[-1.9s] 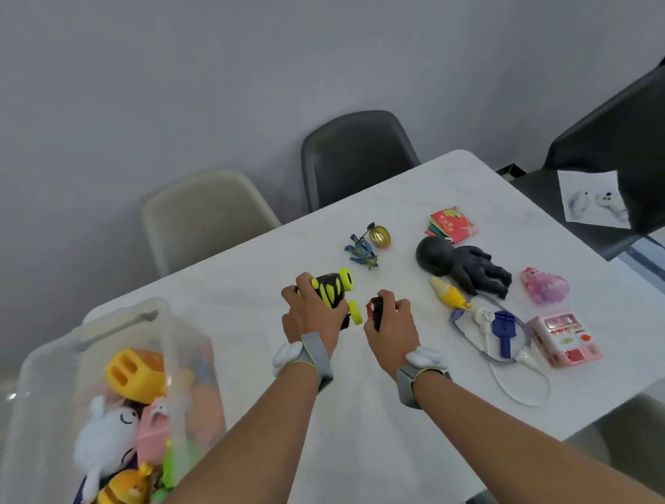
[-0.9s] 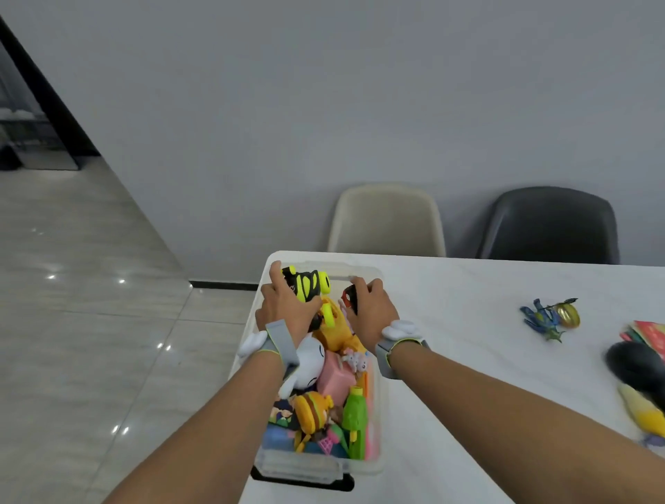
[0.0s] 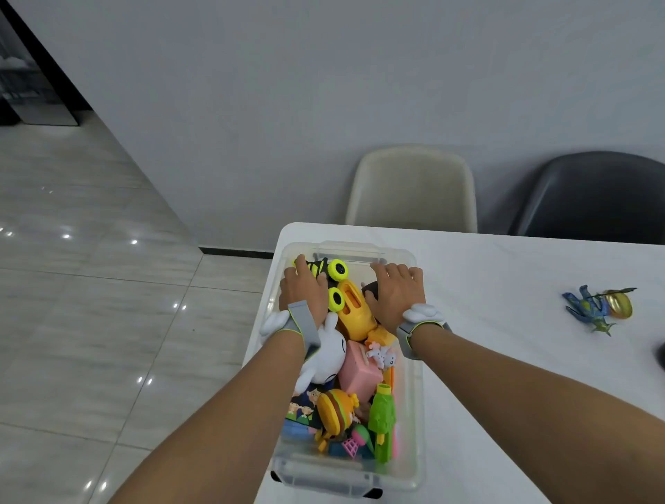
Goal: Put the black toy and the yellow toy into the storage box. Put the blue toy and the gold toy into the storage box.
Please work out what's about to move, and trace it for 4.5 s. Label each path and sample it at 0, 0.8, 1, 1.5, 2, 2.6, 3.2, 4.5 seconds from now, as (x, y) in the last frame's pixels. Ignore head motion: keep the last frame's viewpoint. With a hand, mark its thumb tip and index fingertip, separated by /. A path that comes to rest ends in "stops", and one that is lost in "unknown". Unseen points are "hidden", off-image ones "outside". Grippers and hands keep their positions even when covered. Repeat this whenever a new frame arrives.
blue action figure: (588, 309) (588, 309) (588, 309) (588, 309) (594, 302) (583, 311) (573, 295) (292, 314)
round gold toy: (618, 304) (618, 304) (618, 304) (618, 304) (615, 299) (623, 321) (617, 303) (376, 332)
left hand: (320, 273)/(300, 256) (481, 279)/(470, 249) (550, 297)/(536, 264) (630, 319)/(601, 286) (614, 310)/(581, 287) (607, 327)/(576, 304) (593, 317)/(572, 282) (319, 341)/(298, 301)
right hand: (370, 291)/(375, 269) (525, 299)/(533, 277) (596, 324)/(602, 301) (657, 338)/outside (617, 310)/(622, 286) (613, 330)/(632, 315) (606, 311)/(627, 290) (371, 345)/(382, 311)

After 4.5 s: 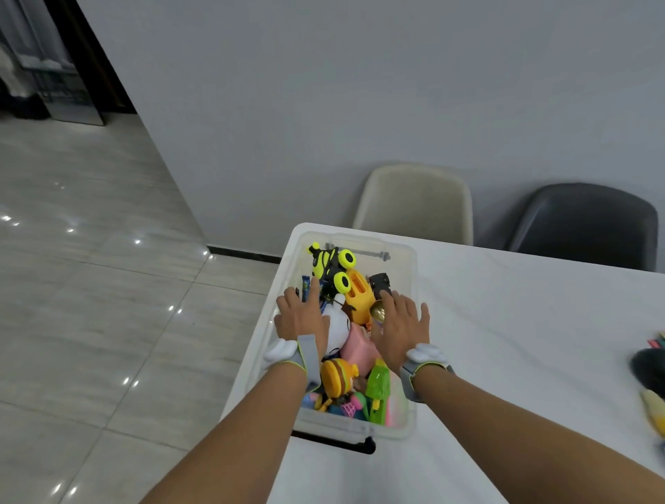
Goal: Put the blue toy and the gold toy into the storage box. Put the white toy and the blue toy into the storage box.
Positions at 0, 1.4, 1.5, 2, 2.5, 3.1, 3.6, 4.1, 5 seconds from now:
white and grey toy stethoscope: outside outside outside outside outside outside (635, 454) (607, 373) (384, 324)
dark blue plastic toy: outside outside outside outside outside outside outside (657, 396) (442, 314)
left hand: (328, 313)/(313, 276) (661, 405)/outside outside outside outside outside/(632, 423) (615, 431)/(601, 424) (593, 351)/(588, 357) (359, 286)/(373, 292)
right hand: (374, 321)/(385, 293) outside outside outside outside outside outside (640, 398)/(650, 402) (455, 321)/(441, 324)

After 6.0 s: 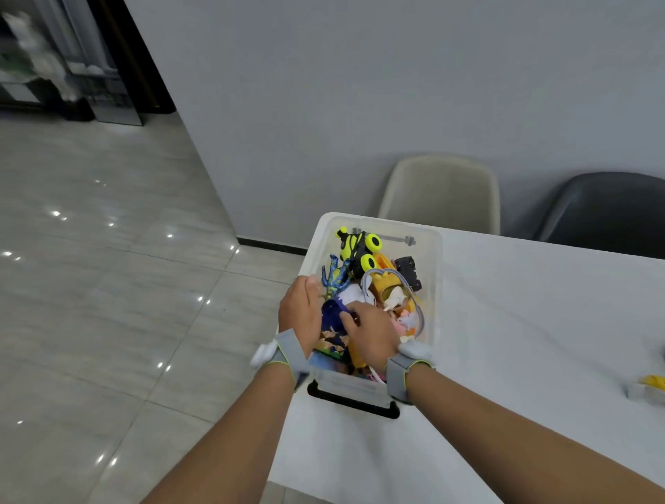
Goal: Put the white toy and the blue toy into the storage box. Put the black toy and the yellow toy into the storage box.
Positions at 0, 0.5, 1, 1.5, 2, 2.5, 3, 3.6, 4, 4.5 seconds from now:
yellow toy ice cream cone: (654, 382) (654, 382) (654, 382) (654, 382) (654, 382) outside (644, 373) (605, 334) (546, 292) (398, 271)
black baby doll: outside outside outside outside outside outside outside outside (615, 334) (478, 282)
left hand: (308, 280)/(318, 289) (339, 287)/(340, 296) (504, 271)/(494, 274) outside/(659, 336) outside outside (664, 391)/(649, 365) (617, 351)/(607, 330) (554, 309)/(544, 287) (407, 286)/(391, 265)
right hand: (344, 311)/(344, 316) (352, 317)/(343, 315) (537, 285)/(528, 276) outside outside outside outside outside (635, 327)/(638, 324) (488, 271)/(494, 270)

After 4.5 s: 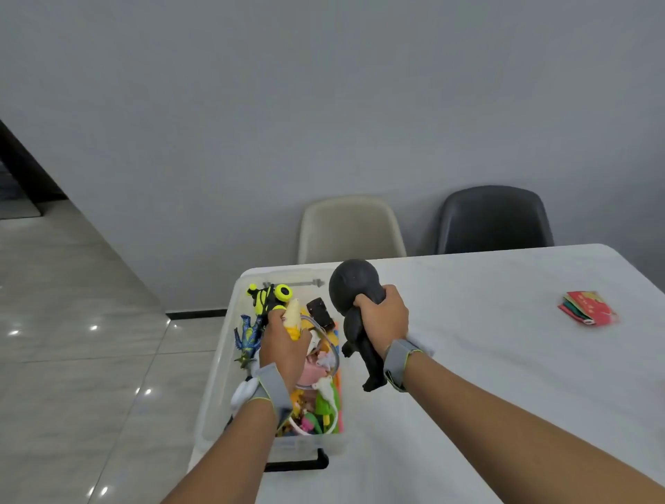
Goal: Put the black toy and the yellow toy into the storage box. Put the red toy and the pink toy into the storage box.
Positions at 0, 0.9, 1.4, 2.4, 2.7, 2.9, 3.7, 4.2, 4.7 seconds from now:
yellow toy ice cream cone: (292, 319) (252, 362) (237, 386) stops
black baby doll: (359, 312) (299, 302) stops
red cloth book: (588, 308) (588, 308) (588, 308) (588, 308) (588, 308) (588, 308) (580, 319) (535, 314) (461, 279)
translucent pink figure toy: outside outside outside outside outside outside (634, 353) (572, 333) (504, 283)
left hand: (306, 330)/(287, 315) (258, 375)/(234, 351) (288, 310)/(278, 302) (589, 258)/(571, 245) (614, 297)/(592, 272) (611, 322)/(599, 291) (599, 320)/(586, 321) (550, 306)/(539, 309) (462, 281)/(469, 273)
right hand: (361, 300)/(368, 298) (279, 308)/(318, 292) (322, 275)/(332, 273) (644, 270)/(641, 258) (663, 340)/outside outside (641, 361)/(649, 349) (572, 338)/(583, 325) (498, 291)/(510, 271)

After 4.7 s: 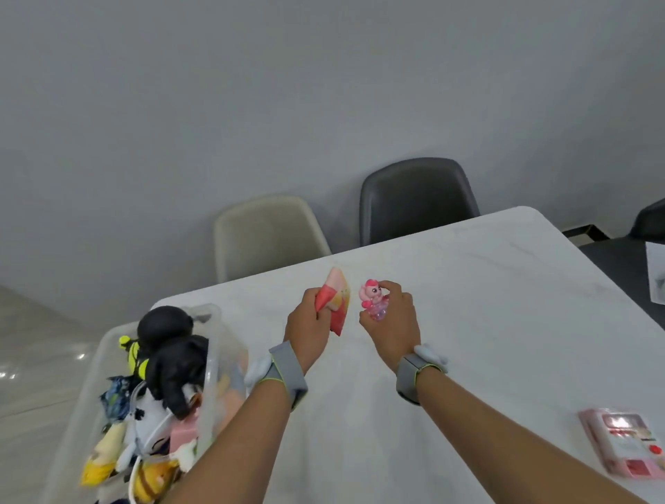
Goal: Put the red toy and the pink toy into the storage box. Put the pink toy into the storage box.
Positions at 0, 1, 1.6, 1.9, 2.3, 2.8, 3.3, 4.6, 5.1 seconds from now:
red cloth book: (334, 299) (120, 405) (108, 410) stops
translucent pink figure toy: (374, 299) (135, 418) (153, 435) (171, 430) stops
pink toy vending machine: (625, 443) (625, 443) (625, 443) (625, 443) (625, 443) (625, 443) (604, 420) (205, 340) (98, 441)
left hand: (323, 307)/(331, 297) (129, 448)/(113, 405) (98, 427)/(101, 395) (155, 383)/(155, 360) (344, 353)/(342, 325) (472, 451)/(466, 405) (431, 471)/(436, 438) (208, 340)/(182, 328) (108, 441)/(62, 414)
right hand: (364, 312)/(377, 285) (120, 445)/(126, 405) (128, 426)/(163, 385) (174, 388)/(190, 360) (367, 347)/(378, 324) (573, 439)/(602, 408) (587, 435)/(619, 405) (244, 382)/(267, 357) (174, 419)/(192, 385)

